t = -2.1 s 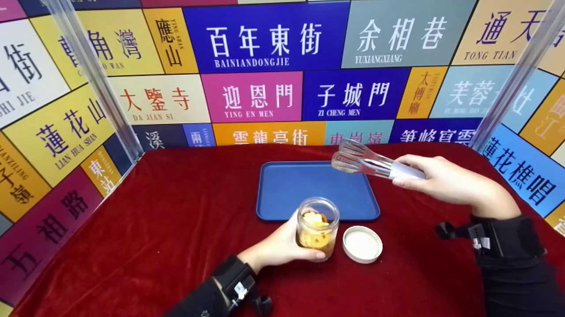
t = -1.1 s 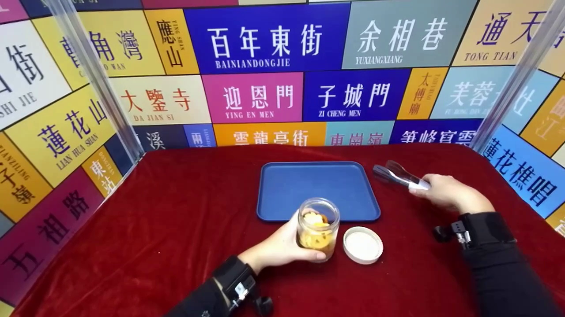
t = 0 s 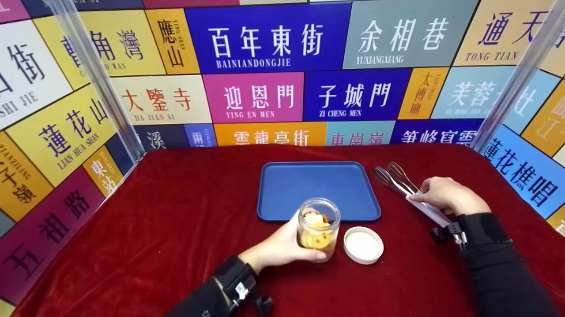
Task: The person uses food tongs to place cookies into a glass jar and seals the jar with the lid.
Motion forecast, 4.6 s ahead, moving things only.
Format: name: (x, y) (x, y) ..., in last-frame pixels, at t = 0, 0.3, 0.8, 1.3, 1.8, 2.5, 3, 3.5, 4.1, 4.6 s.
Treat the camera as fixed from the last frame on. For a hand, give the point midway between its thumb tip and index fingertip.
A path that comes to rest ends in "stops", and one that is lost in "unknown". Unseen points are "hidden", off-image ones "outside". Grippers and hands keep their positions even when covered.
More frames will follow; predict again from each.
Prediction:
white round jar lid: (364, 245) (364, 245) (364, 245) (364, 245) (361, 245) (364, 215) (359, 210) (358, 206) (354, 197) (332, 198)
right hand: (420, 196) (421, 191) (391, 191) (361, 239) (360, 245) (362, 213) (354, 209) (352, 206) (342, 192) (329, 196)

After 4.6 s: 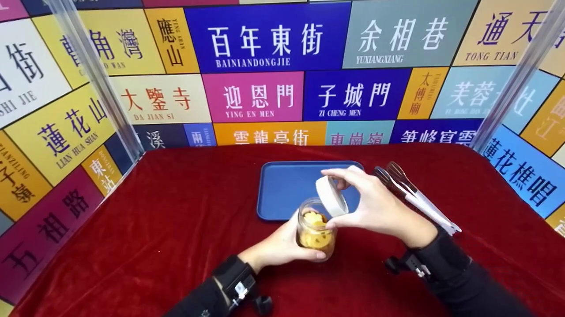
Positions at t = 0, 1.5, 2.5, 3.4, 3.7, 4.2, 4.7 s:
white round jar lid: (332, 197) (319, 211) stops
right hand: (329, 196) (324, 206) stops

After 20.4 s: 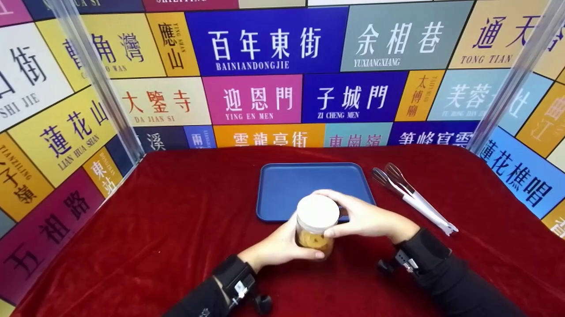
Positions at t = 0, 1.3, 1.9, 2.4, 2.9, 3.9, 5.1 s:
white round jar lid: (318, 213) (318, 213) (317, 213) (318, 213) (318, 213) (316, 211) (217, 168)
glass jar of cookies: (315, 233) (315, 233) (316, 233) (316, 234) (315, 233) (313, 232) (222, 186)
left hand: (325, 221) (326, 221) (325, 221) (326, 223) (326, 222) (326, 220) (230, 180)
right hand: (323, 208) (324, 209) (323, 211) (321, 210) (321, 213) (321, 208) (337, 194)

